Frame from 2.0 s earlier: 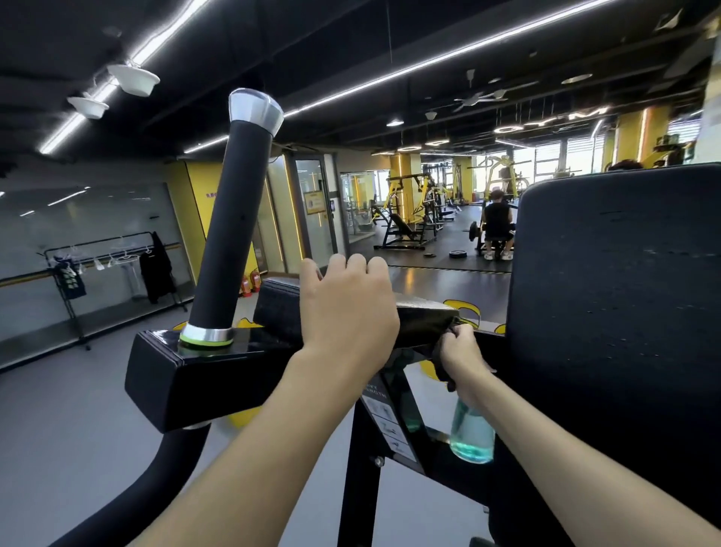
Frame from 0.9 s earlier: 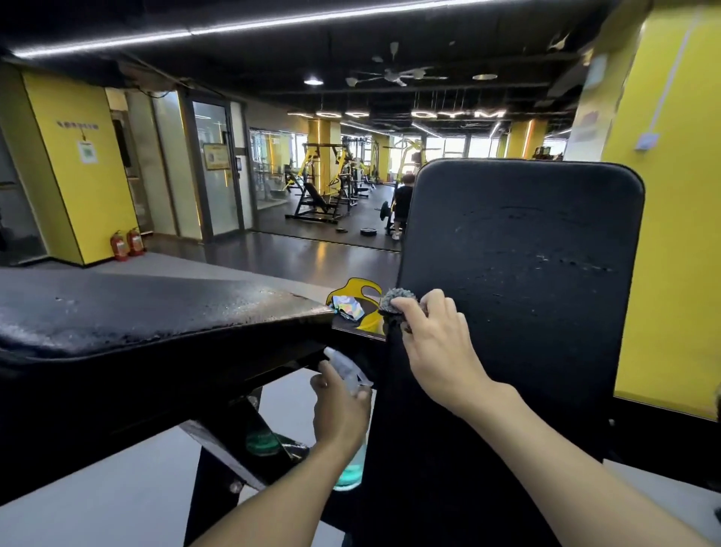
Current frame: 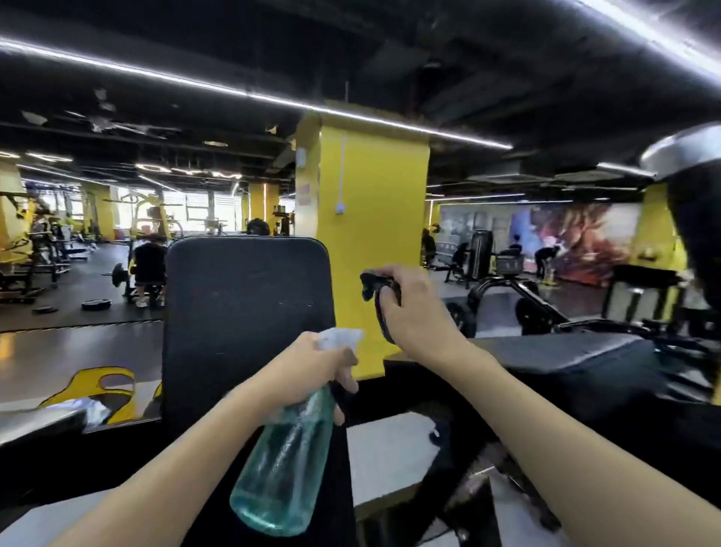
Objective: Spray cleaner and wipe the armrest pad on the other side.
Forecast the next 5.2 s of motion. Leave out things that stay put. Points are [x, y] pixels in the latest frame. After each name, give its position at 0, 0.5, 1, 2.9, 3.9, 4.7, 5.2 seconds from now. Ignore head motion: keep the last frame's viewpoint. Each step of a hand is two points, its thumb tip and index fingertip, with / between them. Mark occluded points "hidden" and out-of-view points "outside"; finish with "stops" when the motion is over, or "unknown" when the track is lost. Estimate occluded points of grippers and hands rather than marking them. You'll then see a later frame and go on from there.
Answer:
green spray bottle: [291, 451] [344, 417] [374, 419] [371, 466] [372, 456] stops
dark gray cleaning cloth: [380, 295] [521, 271] [534, 267] [371, 367] [459, 318] [429, 335] [444, 335]
left hand: [350, 365]/[354, 387] [407, 358]/[401, 375] [454, 351]/[439, 382] [380, 384]/[378, 381] [470, 322]/[460, 313] [432, 335]/[437, 345] [447, 337]/[452, 336]
right hand: [385, 283]/[369, 269] [531, 262]/[515, 244] [543, 266]/[529, 246] [383, 376]/[372, 356] [575, 302]/[570, 300] [566, 300]/[554, 313] [564, 302]/[554, 317]

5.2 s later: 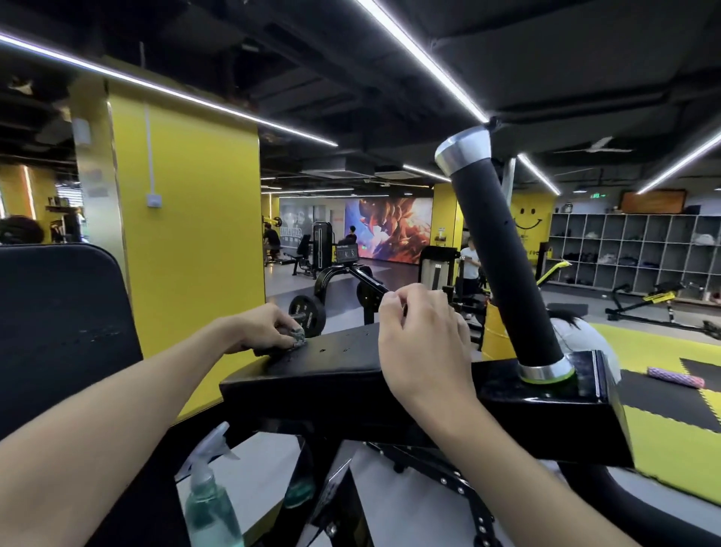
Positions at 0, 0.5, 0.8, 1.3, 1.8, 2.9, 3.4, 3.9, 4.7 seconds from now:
dark gray cleaning cloth: [288, 338] [278, 340] [276, 343] [273, 348] [254, 355] [256, 360] [256, 357] [293, 346] [294, 340]
left hand: [292, 340]/[297, 337] [286, 344]/[285, 343] [282, 344]/[282, 347] [273, 350]/[276, 349] [257, 353]/[261, 351] [259, 360]/[267, 353] [261, 356]/[271, 350] [297, 346]/[305, 341] [300, 342]/[302, 340]

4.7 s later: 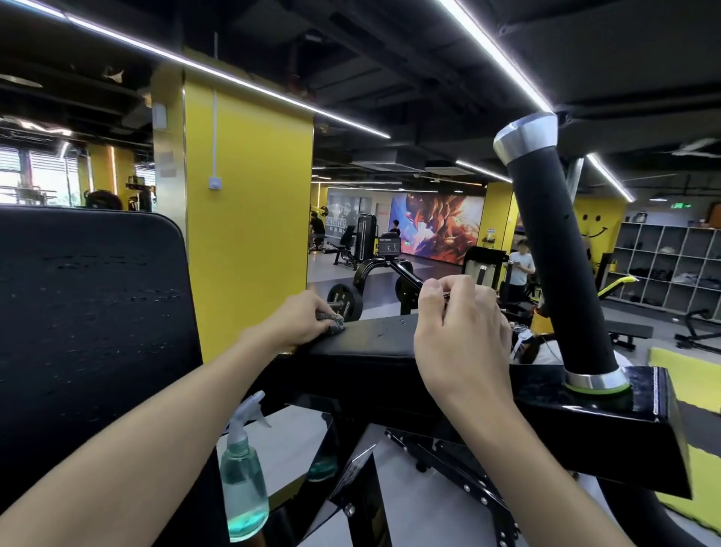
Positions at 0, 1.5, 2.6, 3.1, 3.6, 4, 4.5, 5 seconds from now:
dark gray cleaning cloth: [331, 321] [376, 311] [327, 327] [332, 330] [350, 327] [362, 321] [368, 315] [389, 309]
left hand: [337, 324]/[339, 322] [380, 316]/[380, 316] [334, 329]/[336, 336] [339, 330]/[346, 333] [353, 329]/[361, 331] [366, 324]/[370, 326] [375, 320]/[379, 322] [389, 314]/[395, 314]
right hand: [433, 281]/[427, 293] [454, 267]/[439, 275] [460, 267]/[444, 275] [459, 267]/[447, 270] [476, 262]/[463, 258] [473, 266]/[459, 260] [468, 268]/[448, 270] [467, 268]/[444, 276]

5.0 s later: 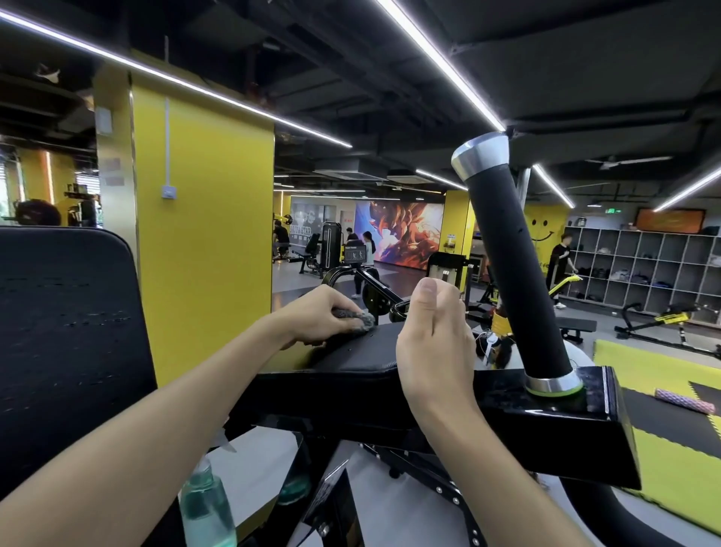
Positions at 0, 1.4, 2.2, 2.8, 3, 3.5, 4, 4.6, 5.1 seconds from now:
dark gray cleaning cloth: [357, 320] [359, 323] [344, 337] [338, 340] [351, 339] [370, 332] [373, 321] [430, 311] [401, 333]
left hand: [358, 326]/[363, 326] [368, 329]/[376, 328] [350, 337]/[362, 338] [345, 339]/[359, 338] [354, 337]/[370, 335] [376, 337]/[391, 333] [380, 322]/[387, 320] [426, 312]/[437, 310] [411, 332]/[428, 328]
right hand: [432, 280]/[410, 288] [428, 283]/[412, 286] [428, 283]/[414, 287] [443, 278]/[430, 277] [443, 279]/[427, 280] [446, 278]/[427, 279] [457, 278]/[443, 279] [481, 294]/[456, 287] [478, 294]/[456, 290]

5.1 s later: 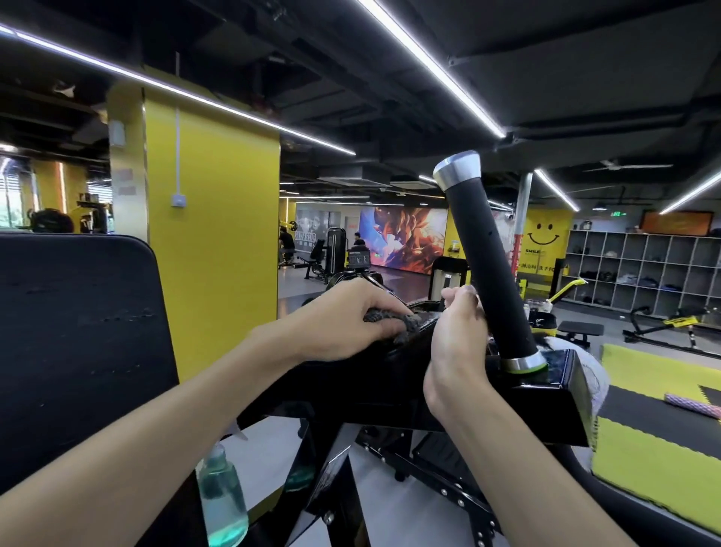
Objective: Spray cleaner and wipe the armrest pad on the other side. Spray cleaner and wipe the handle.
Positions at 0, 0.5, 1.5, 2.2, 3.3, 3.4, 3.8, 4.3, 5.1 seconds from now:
green spray bottle: [222, 493] [222, 493] [222, 493] [222, 493] [222, 493] [222, 493] [222, 493] [221, 514] [181, 498]
dark gray cleaning cloth: [394, 324] hidden hidden [370, 351] [233, 371] [239, 369] [207, 390] [214, 402] [23, 444]
left hand: [402, 323]/[418, 320] [437, 313]/[452, 314] [462, 321]/[473, 313] [376, 375]/[380, 372] [227, 390]/[236, 374] [233, 385]/[242, 366] [209, 392]/[222, 382] [209, 394]/[218, 378] [31, 368]/[20, 425]
right hand: [461, 289]/[443, 286] [460, 288]/[447, 285] [479, 270]/[506, 239] [387, 338]/[376, 308] [364, 338]/[359, 349] [360, 339]/[359, 349] [239, 430]/[237, 436] [198, 457]/[237, 420] [122, 424]/[120, 429]

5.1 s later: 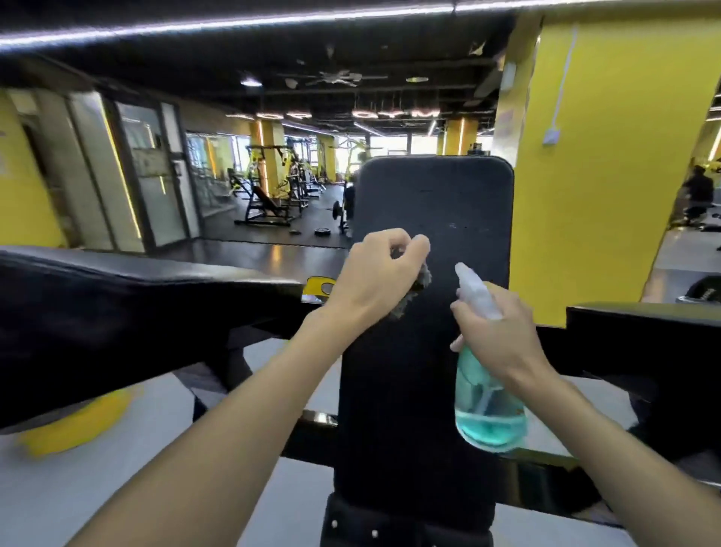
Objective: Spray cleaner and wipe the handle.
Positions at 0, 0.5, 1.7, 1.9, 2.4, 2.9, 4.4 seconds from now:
green spray bottle: [488, 383] [247, 396] [142, 518] [192, 446] [312, 372] [317, 373] [287, 395]
dark gray cleaning cloth: [410, 284] outside outside [35, 308] [282, 395] [289, 417] [249, 247]
left hand: [421, 239]/[411, 271] [7, 88]/[22, 122] outside [31, 149]/[54, 159] [343, 361]/[326, 344] [328, 371]/[314, 361] [238, 172]/[263, 212]
right hand: [461, 304]/[459, 308] [153, 210]/[165, 226] [6, 316]/[58, 331] [147, 279]/[144, 276] [297, 265]/[296, 293] [365, 386]/[360, 297] [233, 240]/[223, 198]

